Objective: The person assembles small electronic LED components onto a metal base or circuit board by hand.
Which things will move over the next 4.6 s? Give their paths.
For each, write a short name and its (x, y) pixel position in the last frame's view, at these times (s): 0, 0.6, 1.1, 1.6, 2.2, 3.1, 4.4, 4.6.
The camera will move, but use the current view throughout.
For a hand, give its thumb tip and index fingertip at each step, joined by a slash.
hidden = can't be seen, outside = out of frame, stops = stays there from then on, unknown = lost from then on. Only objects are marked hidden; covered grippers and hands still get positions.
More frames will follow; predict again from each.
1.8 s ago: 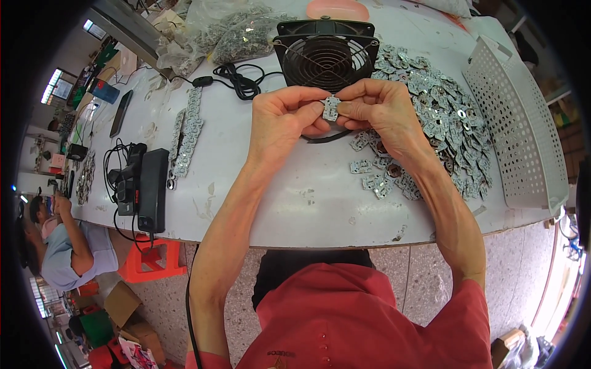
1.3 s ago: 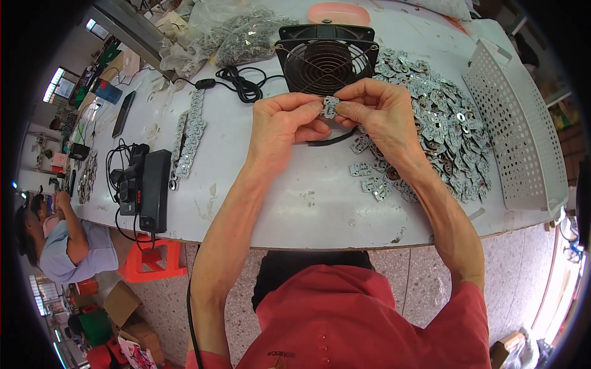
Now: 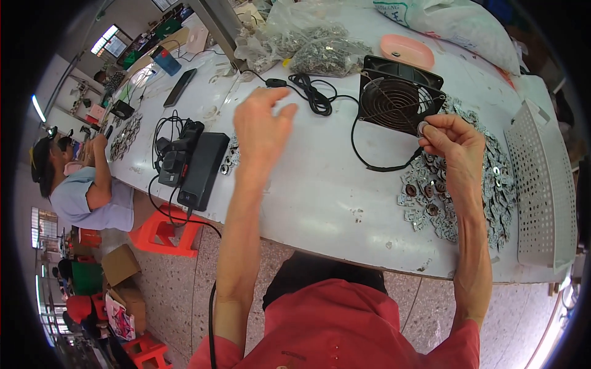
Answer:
coin cell battery: (423, 128) (411, 133) (397, 142) (399, 146) (405, 138) (397, 143) hidden hidden
strip of LED circuit boards: (255, 122) (258, 119) (350, 147) (365, 154) (372, 136) (363, 138) (356, 138) (356, 139)
left hand: (292, 108)/(286, 92) (261, 132)/(256, 109) (336, 153)/(344, 126) (355, 150)/(365, 137) (339, 105)/(379, 127) (387, 139)/(388, 135) (369, 139)/(373, 138) (369, 141)/(373, 137)
right hand: (428, 126)/(425, 121) (416, 131)/(415, 127) (401, 141)/(396, 134) (401, 145)/(394, 132) (410, 137)/(404, 134) (406, 142)/(399, 141) (393, 152)/(391, 144) (391, 154)/(389, 144)

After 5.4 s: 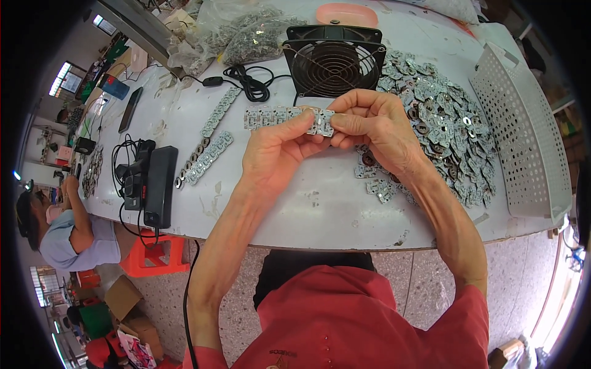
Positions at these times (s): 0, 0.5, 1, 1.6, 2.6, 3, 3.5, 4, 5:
coin cell battery: hidden hidden hidden hidden hidden hidden (371, 89) (348, 106) hidden
strip of LED circuit boards: (288, 120) (287, 123) (288, 117) (294, 116) (287, 115) (283, 117) (312, 106) (303, 102) (308, 103)
small LED circuit board: hidden hidden hidden (334, 119) (334, 119) (339, 116) (361, 128) hidden hidden
left hand: (303, 114)/(316, 115) (294, 114)/(310, 113) (297, 109)/(312, 106) (323, 115)/(324, 107) (322, 112)/(317, 106) (327, 121)/(322, 116) (351, 128)/(346, 122) (315, 96)/(326, 95) (324, 102)/(327, 99)
right hand: (335, 120)/(331, 115) (331, 121)/(327, 114) (335, 113)/(330, 108) (341, 115)/(338, 111) (343, 115)/(340, 110) (346, 114)/(344, 108) (373, 91)/(371, 88) (354, 104)/(350, 98) (350, 106)/(347, 100)

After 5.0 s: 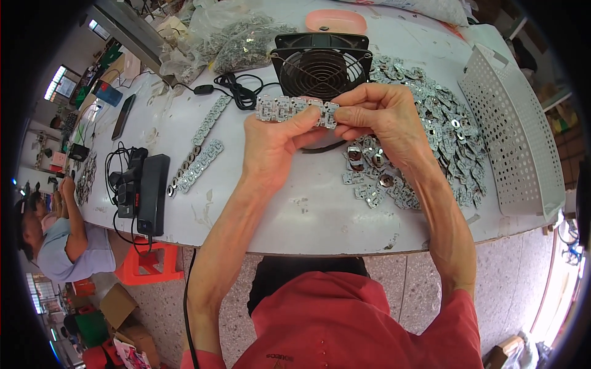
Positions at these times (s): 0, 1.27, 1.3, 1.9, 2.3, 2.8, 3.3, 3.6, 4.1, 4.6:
coin cell battery: hidden hidden hidden hidden hidden hidden (359, 97) (342, 112) (337, 115) hidden
strip of LED circuit boards: (296, 111) (298, 113) (298, 113) (295, 112) (294, 112) (303, 115) (325, 118) (307, 110) (301, 111) (300, 114)
left hand: (312, 109)/(315, 106) (321, 118)/(317, 111) (320, 117)/(317, 111) (320, 113)/(318, 108) (320, 113)/(318, 112) (330, 114)/(329, 116) (346, 120)/(345, 114) (308, 100)/(319, 99) (306, 100)/(313, 99) (310, 104)/(319, 104)
right hand: (338, 112)/(335, 106) (338, 118)/(335, 114) (338, 118)/(335, 113) (340, 115)/(337, 111) (344, 117)/(342, 111) (351, 114)/(350, 116) (363, 90)/(361, 93) (344, 109)/(342, 109) (340, 113)/(340, 110) (331, 114)/(332, 113)

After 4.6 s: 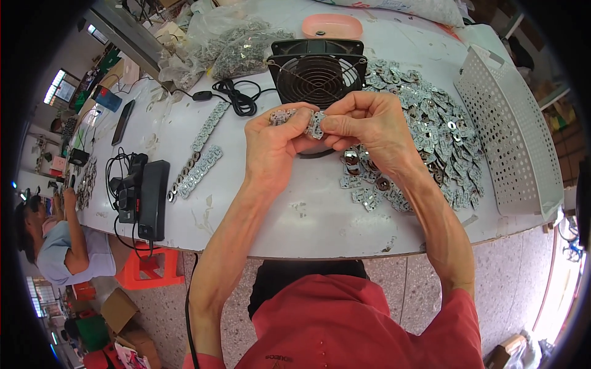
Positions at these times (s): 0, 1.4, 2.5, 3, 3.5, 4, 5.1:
coin cell battery: hidden hidden hidden hidden hidden (349, 107) (329, 120)
left hand: (306, 110)/(315, 110) (322, 119)/(321, 113) (322, 119)/(321, 114) (321, 121)/(322, 121) (316, 118)/(316, 118) (312, 117)/(314, 114) (316, 118)/(320, 107)
right hand: (326, 120)/(327, 119) (334, 120)/(333, 117) (335, 120)/(333, 117) (336, 120)/(334, 115) (343, 115)/(342, 115) (354, 109)/(353, 111) (333, 117)/(329, 112)

